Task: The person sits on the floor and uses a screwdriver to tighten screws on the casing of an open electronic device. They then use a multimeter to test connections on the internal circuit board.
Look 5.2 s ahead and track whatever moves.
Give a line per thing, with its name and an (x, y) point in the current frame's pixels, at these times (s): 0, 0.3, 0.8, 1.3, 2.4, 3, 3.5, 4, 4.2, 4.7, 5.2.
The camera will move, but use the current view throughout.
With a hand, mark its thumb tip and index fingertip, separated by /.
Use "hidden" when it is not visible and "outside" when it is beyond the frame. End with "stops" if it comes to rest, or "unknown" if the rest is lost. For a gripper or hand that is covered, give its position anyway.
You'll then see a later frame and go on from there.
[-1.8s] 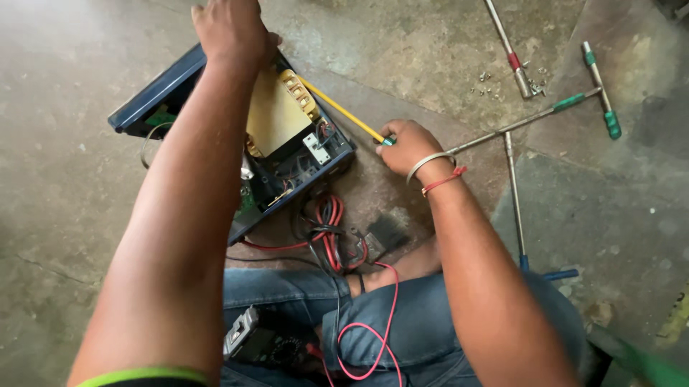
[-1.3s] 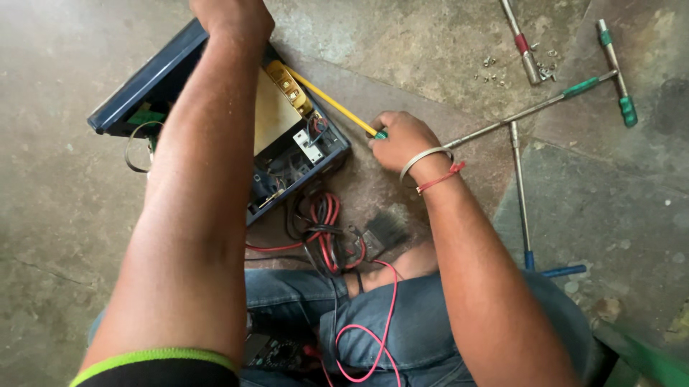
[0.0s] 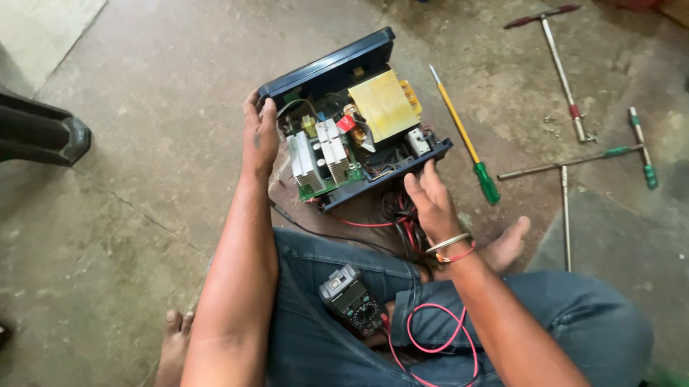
open blue inverter with transformer and circuit board: (350, 129) (358, 125) (369, 125) (372, 115) (375, 139) (387, 122) (388, 120) (373, 121) (383, 124) (390, 124) (395, 127)
left hand: (269, 101)/(262, 88) (275, 107)/(265, 102) (292, 131)/(273, 133) (294, 126)/(281, 119) (325, 185)/(306, 143) (338, 175)/(336, 123) (343, 170)/(337, 124) (346, 171)/(338, 120) (345, 175)/(338, 121) (349, 180)/(341, 122) (350, 182)/(345, 124)
right hand: (406, 178)/(419, 147) (410, 165)/(422, 134) (386, 187)/(436, 135) (383, 194)/(437, 130) (394, 200)/(404, 135) (402, 183)/(410, 128) (403, 179)/(406, 127) unknown

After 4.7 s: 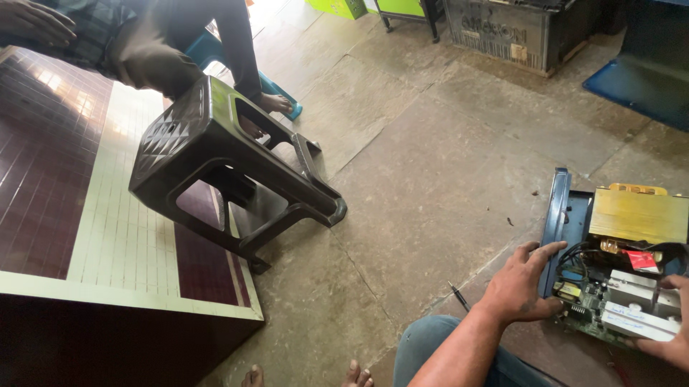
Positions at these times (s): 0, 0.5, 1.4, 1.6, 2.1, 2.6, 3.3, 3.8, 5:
open blue inverter with transformer and circuit board: (630, 258) (636, 262) (634, 257) (638, 269) (610, 261) stops
left hand: (561, 305)/(562, 242) (561, 308)/(566, 245) (553, 302)/(561, 237) (541, 307)/(546, 238) (518, 244)/(508, 227) (525, 247)/(515, 227) (525, 245)/(519, 226) (530, 249)/(522, 225) (542, 305)/(543, 253)
right hand: (626, 336)/(654, 274) (644, 352)/(654, 274) (652, 332)/(667, 269) (653, 363)/(660, 289) (637, 353)/(649, 280) (624, 342)/(639, 281) (621, 325)/(620, 269) (620, 316)/(619, 271) (634, 303)/(670, 260)

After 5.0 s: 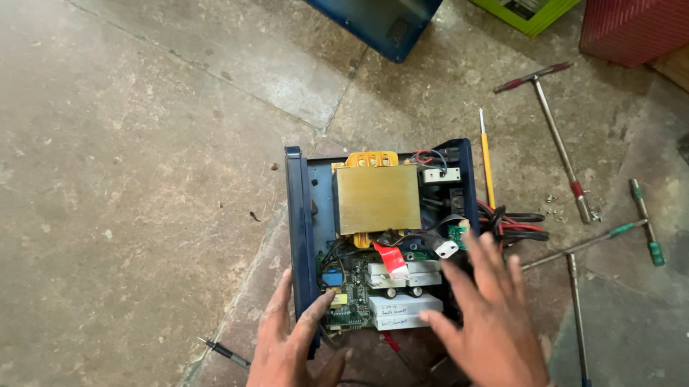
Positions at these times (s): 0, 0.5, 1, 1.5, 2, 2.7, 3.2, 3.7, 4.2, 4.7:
left hand: (344, 351)/(330, 285) (337, 341)/(316, 289) (345, 354)/(336, 291) (340, 352)/(358, 294) (332, 368)/(369, 304) (360, 311)/(357, 303) (355, 328)/(356, 311) (345, 344)/(358, 327) (335, 350)/(346, 311) (308, 252)/(290, 225)
right hand: (422, 313)/(443, 255) (419, 326)/(416, 262) (425, 327)/(412, 256) (427, 323)/(419, 256) (437, 301)/(430, 242) (425, 292)/(426, 260) (426, 315)/(424, 275) (437, 334)/(429, 266) (422, 317)/(426, 263) (430, 334)/(423, 256)

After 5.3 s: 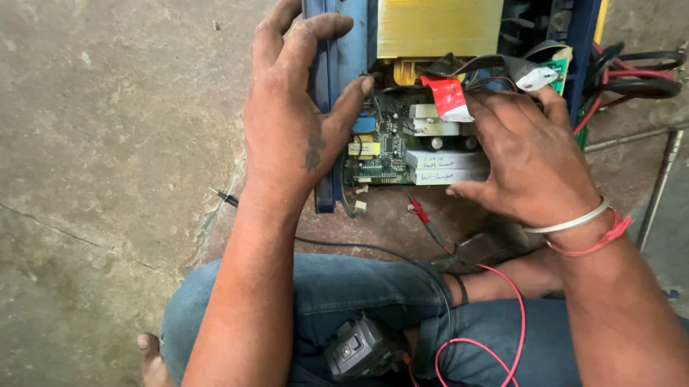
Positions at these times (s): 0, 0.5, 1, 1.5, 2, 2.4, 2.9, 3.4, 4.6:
left hand: (363, 88)/(337, 30) (361, 98)/(345, 36) (356, 105)/(353, 51) (331, 104)/(355, 70) (342, 86)/(349, 60) (324, 94)/(319, 58) (346, 93)/(346, 83) (347, 99)/(346, 84) (379, 112)/(371, 94)
right hand: (456, 190)/(467, 99) (454, 193)/(463, 100) (446, 195)/(463, 104) (447, 188)/(458, 94) (451, 186)/(459, 96) (446, 181)/(460, 90) (446, 177)/(459, 90) (451, 170)/(462, 87) (457, 149)/(458, 88)

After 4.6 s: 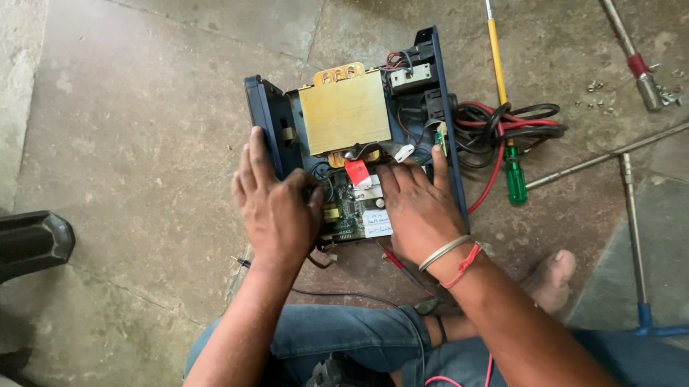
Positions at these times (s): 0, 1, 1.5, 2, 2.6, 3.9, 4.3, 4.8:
left hand: (321, 195)/(311, 185) (313, 192)/(300, 186) (308, 186)/(301, 177) (306, 187)/(299, 179) (292, 181)/(298, 175) (290, 165)/(287, 152) (266, 228)/(261, 206) (256, 197)/(267, 198)
right hand: (399, 210)/(385, 165) (398, 208)/(384, 165) (398, 209)/(383, 164) (396, 211)/(384, 163) (395, 212)/(381, 163) (395, 216)/(377, 156) (398, 227)/(388, 157) (367, 261)/(371, 229)

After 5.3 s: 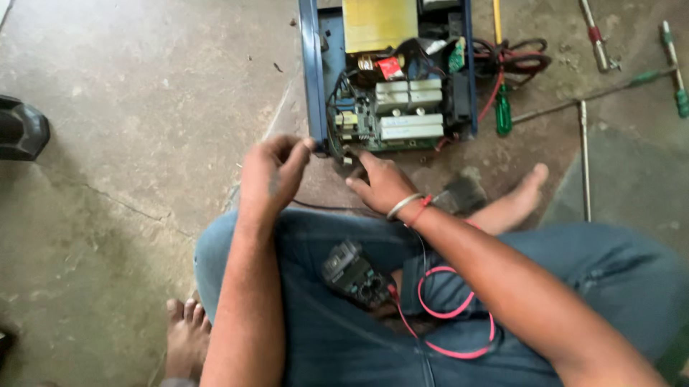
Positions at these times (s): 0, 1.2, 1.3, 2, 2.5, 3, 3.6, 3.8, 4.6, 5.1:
left hand: (309, 143)/(304, 148) (350, 161)/(345, 143) (349, 158)/(343, 144) (349, 147)/(344, 142) (347, 143)/(350, 133) (341, 152)/(345, 136) (339, 152)/(350, 119) (341, 152)/(350, 123) (346, 139)/(345, 117) (367, 158)/(365, 136)
right hand: (350, 182)/(349, 148) (338, 140)/(332, 142) (336, 142)/(332, 142) (336, 142)/(331, 146) (335, 141)/(334, 158) (333, 140)/(332, 156) (333, 140)/(331, 152) (334, 142)/(331, 150) (342, 138)/(341, 146) (365, 149)/(363, 152)

